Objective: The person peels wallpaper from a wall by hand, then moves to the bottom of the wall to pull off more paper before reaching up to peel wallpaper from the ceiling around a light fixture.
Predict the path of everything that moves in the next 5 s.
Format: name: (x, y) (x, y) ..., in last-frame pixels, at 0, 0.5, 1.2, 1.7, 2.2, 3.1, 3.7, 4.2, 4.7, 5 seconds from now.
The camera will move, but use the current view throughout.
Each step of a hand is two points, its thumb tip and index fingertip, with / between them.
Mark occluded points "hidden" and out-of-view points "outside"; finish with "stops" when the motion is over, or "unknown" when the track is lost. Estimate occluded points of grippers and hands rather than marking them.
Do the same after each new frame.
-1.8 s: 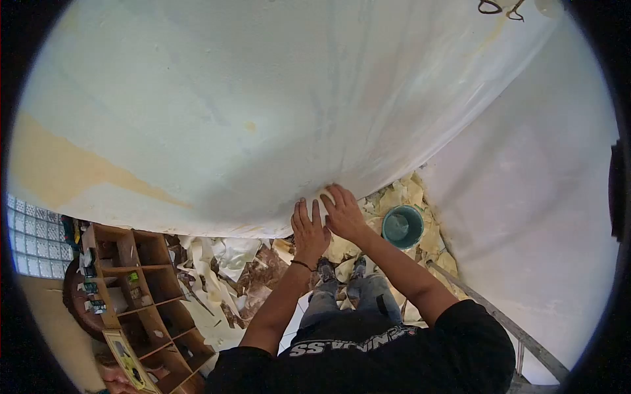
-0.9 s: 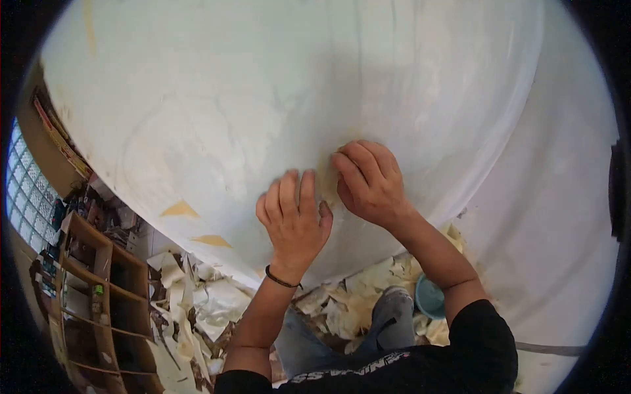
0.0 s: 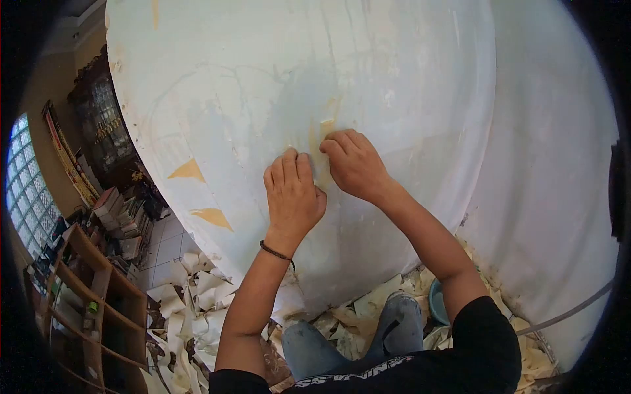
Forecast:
ragged cream wallpaper strip: (326, 128) (326, 155) (326, 155) (332, 141) (332, 138) (329, 162) (335, 164) (326, 182) (320, 217) hidden
left hand: (310, 187)/(302, 152) (293, 158)/(288, 143) (313, 188)/(314, 183) (312, 190)/(316, 181) (313, 168)/(313, 153) (321, 166)/(314, 146) (324, 172)/(325, 156) (320, 191)/(322, 187) (308, 214)/(305, 205) (301, 202)/(297, 197)
right hand: (337, 155)/(326, 147) (332, 125)/(332, 122) (343, 208)/(341, 205) (345, 125)/(339, 120) (344, 136)/(342, 124) (334, 144)/(337, 132) (340, 190)/(342, 185) (337, 181)/(330, 169) (334, 238)/(328, 231) (340, 250)/(340, 241)

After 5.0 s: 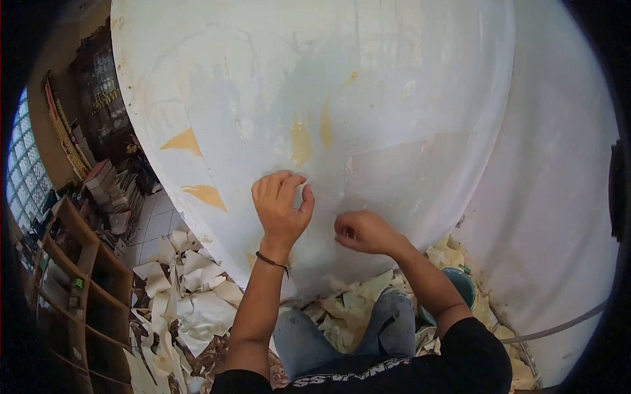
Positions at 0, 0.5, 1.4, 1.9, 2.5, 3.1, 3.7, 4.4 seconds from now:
oblong pale yellow wallpaper scrap: (300, 142) (300, 142) (300, 142) (300, 142) (299, 128) (298, 129) (306, 144) (303, 140)
left hand: (305, 186)/(302, 180) (305, 161)/(296, 123) (299, 156)/(292, 122) (302, 156)/(299, 123) (301, 137)/(294, 120) (305, 141)/(301, 139) (299, 128)/(297, 126) (300, 151)/(295, 145)
right hand: (341, 241)/(340, 231) (333, 136)/(333, 123) (325, 124)/(328, 114) (329, 131)/(332, 124) (328, 131)/(331, 118) (331, 126)/(332, 123) stops

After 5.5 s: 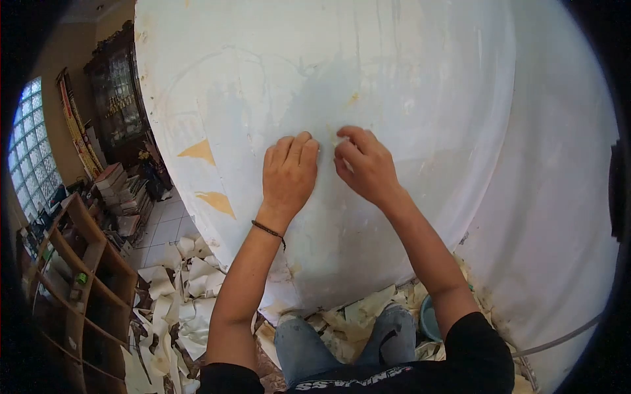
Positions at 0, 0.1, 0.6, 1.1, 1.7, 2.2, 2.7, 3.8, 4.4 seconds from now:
oblong pale yellow wallpaper scrap: hidden hidden hidden hidden (308, 164) (310, 179) (308, 168) (353, 280) hidden
left hand: (310, 155)/(313, 144) (310, 154)/(315, 142) (308, 157)/(310, 145) (306, 149)/(306, 144) (305, 174)/(304, 170) (309, 197)/(308, 194) (310, 183)/(303, 173) (341, 251)/(338, 247) (337, 202)/(340, 186)
right hand: (339, 155)/(343, 155) (340, 145)/(342, 145) (343, 151)/(340, 146) (356, 99)/(358, 92) (345, 137)/(348, 134) (336, 167)/(340, 159) (338, 174)/(338, 170) (340, 164)/(347, 162) (346, 141)/(346, 133)

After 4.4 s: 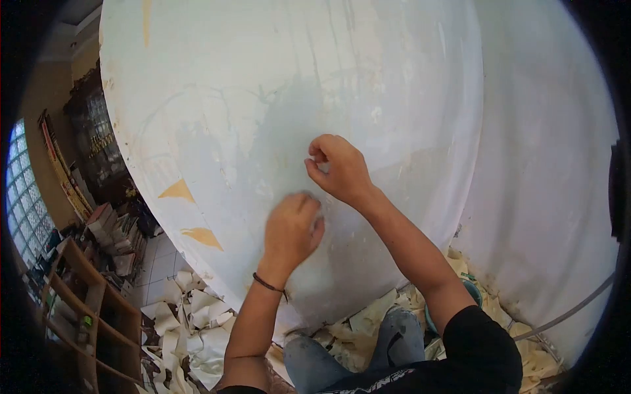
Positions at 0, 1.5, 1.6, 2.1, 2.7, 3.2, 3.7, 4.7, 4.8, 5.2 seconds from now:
triangular yellow wallpaper scrap: (178, 190) (186, 190) (183, 193) (172, 205) (189, 209) (187, 206) hidden hidden hidden hidden
teardrop-shaped yellow wallpaper scrap: (203, 236) (203, 236) (203, 236) (203, 236) (203, 236) (203, 236) (203, 236) (215, 241) (218, 243) (218, 254)
left hand: (317, 221)/(318, 205) (186, 201)/(178, 187) (187, 196)/(181, 188) (169, 216)/(164, 213) (188, 213)/(168, 188) (182, 208)/(170, 193) (218, 252)/(197, 234) (212, 241)/(207, 238) (215, 249)/(211, 246) (223, 270)/(213, 265)
right hand: (317, 160)/(315, 153) (368, 299)/(368, 295) (362, 313)/(361, 308) (351, 344)/(350, 340) (351, 345)/(351, 340) (350, 344)/(349, 340) (347, 341)/(345, 335) (269, 310)/(256, 289) stops

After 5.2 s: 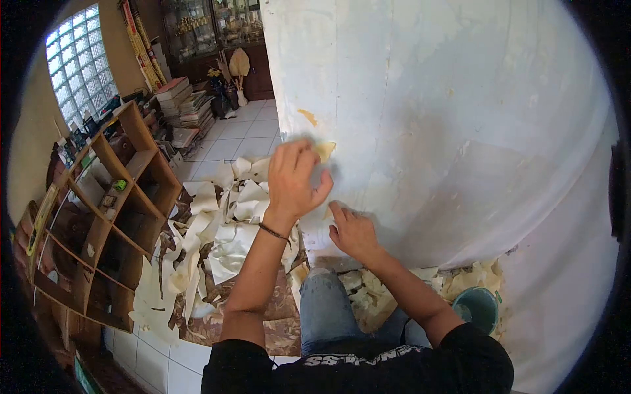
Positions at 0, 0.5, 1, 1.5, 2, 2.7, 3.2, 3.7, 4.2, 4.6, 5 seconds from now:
teardrop-shaped yellow wallpaper scrap: (324, 151) (324, 143) (321, 149) (332, 163) stops
left hand: (322, 171)/(316, 160) (318, 148)/(314, 133) (313, 131)/(313, 123) (300, 186)/(294, 185) (307, 223)/(299, 210) (329, 214)/(328, 204) (325, 227)/(325, 221) (321, 212)/(324, 207) (321, 209)/(321, 206) (323, 211)/(321, 208) (330, 235)/(331, 229)
right hand: (334, 228)/(334, 203) (338, 224)/(339, 215) (339, 208)/(338, 203) (343, 211)/(342, 207) (337, 213)/(334, 207) (342, 217)/(339, 211) (335, 217)/(334, 213) (336, 247)/(334, 242) (337, 270)/(334, 257) (338, 271)/(336, 261) (371, 235)/(369, 227)

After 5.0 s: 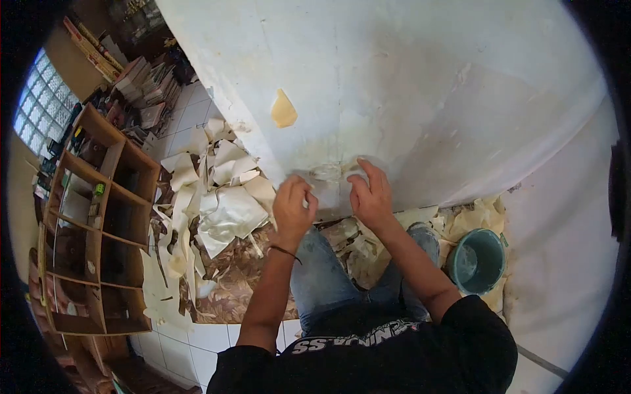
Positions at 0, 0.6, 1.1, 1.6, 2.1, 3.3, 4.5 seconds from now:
left hand: (306, 193)/(306, 186) (339, 200)/(341, 189) (345, 194)/(339, 192) (350, 203)/(345, 197) (321, 169)/(309, 159) (332, 213)/(332, 212) (310, 219)/(310, 200)
right hand: (355, 186)/(351, 177) (354, 196)/(353, 186) (357, 179)/(358, 168) (361, 185)/(360, 180) (376, 239)/(373, 235) (456, 268)/(452, 271) (321, 206)/(301, 202)

